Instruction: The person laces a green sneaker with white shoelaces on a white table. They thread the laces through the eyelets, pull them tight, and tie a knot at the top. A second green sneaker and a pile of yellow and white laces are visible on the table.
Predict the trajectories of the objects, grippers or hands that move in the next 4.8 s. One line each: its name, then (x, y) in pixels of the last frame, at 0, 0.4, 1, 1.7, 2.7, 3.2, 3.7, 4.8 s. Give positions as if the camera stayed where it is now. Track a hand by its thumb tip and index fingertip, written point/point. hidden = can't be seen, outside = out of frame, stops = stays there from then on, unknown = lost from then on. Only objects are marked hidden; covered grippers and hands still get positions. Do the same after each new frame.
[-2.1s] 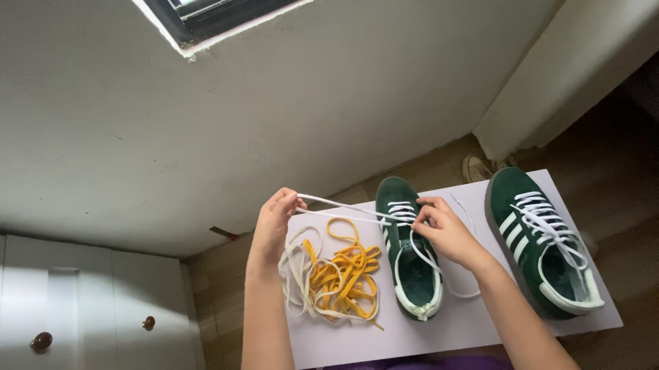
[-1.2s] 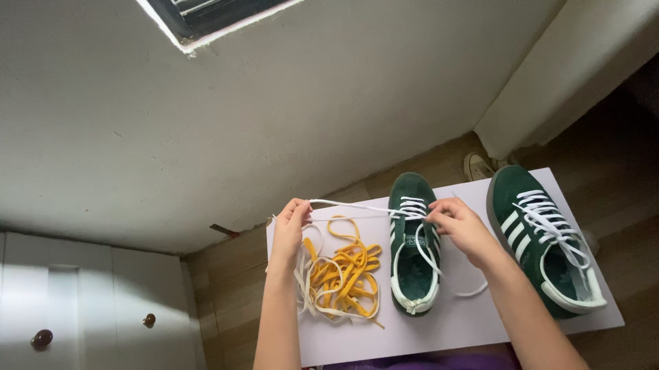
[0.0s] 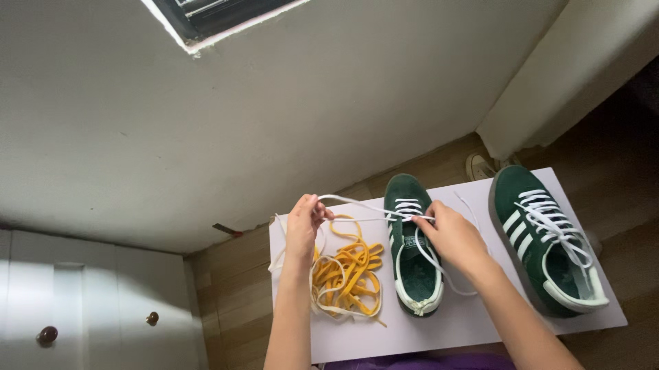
left hand: (313, 197)/(318, 210) (310, 198)/(316, 208) (325, 203)/(328, 217) (332, 203)/(335, 218) (350, 207)/(346, 225) (355, 214)/(360, 225) (356, 212)/(358, 223) (376, 217)/(379, 225)
right hand: (415, 218)/(431, 221) (432, 212)/(434, 224) (413, 215)/(431, 231) (413, 220)/(434, 236) (414, 218)/(429, 228) (420, 213)/(428, 219) (409, 220)/(427, 229) (420, 207)/(427, 224)

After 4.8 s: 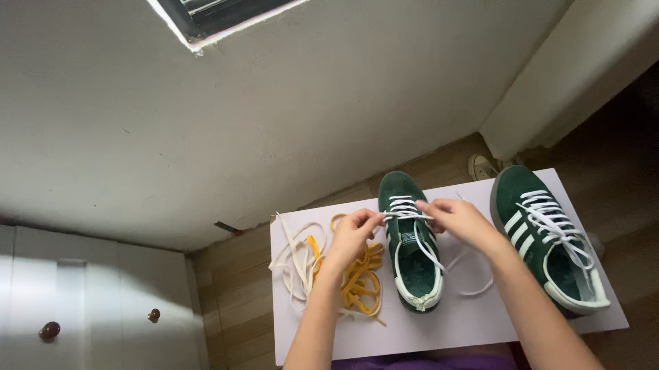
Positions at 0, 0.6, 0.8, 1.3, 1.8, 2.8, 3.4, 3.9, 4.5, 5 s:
left hand: (377, 218)/(380, 225) (379, 214)/(383, 221) (373, 209)/(379, 215) (373, 206)/(379, 215) (392, 211)/(387, 206) (397, 196)/(403, 201) (392, 196)/(399, 196) (385, 201)/(388, 190) (387, 205)/(392, 200) (392, 208)/(397, 202)
right hand: (421, 207)/(429, 225) (415, 220)/(428, 229) (428, 207)/(434, 221) (451, 201)/(449, 223) (427, 223)/(435, 222) (431, 222)/(432, 223) (431, 222)/(431, 224) (436, 219)/(435, 227) (457, 213)/(447, 224) (426, 218)/(430, 223)

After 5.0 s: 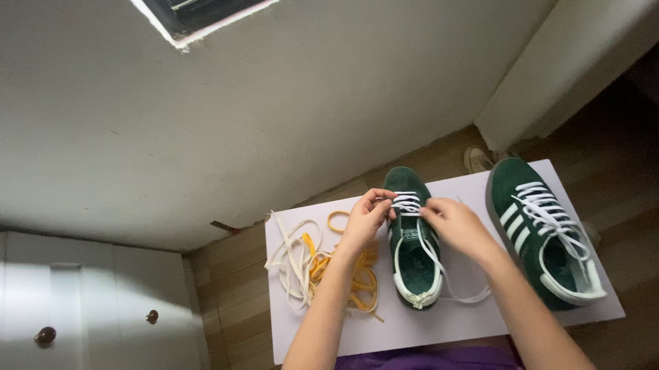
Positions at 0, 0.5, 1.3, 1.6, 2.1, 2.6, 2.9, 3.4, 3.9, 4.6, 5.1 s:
left hand: (389, 203)/(394, 196) (391, 202)/(393, 196) (400, 203)/(397, 191) (400, 218)/(392, 195) (395, 216)/(386, 205) (397, 214)/(390, 205) (400, 229)/(390, 204) (389, 235)/(383, 202) (386, 241)/(378, 203) (400, 214)/(395, 210) (395, 206)/(397, 199)
right hand: (423, 212)/(428, 217) (444, 207)/(447, 222) (446, 209)/(431, 210) (448, 206)/(433, 208) (460, 204)/(442, 209) (444, 202)/(457, 204) (414, 229)/(419, 207) (417, 223)/(421, 209) (430, 208)/(436, 216) (428, 211)/(425, 209) (416, 250)/(440, 248)

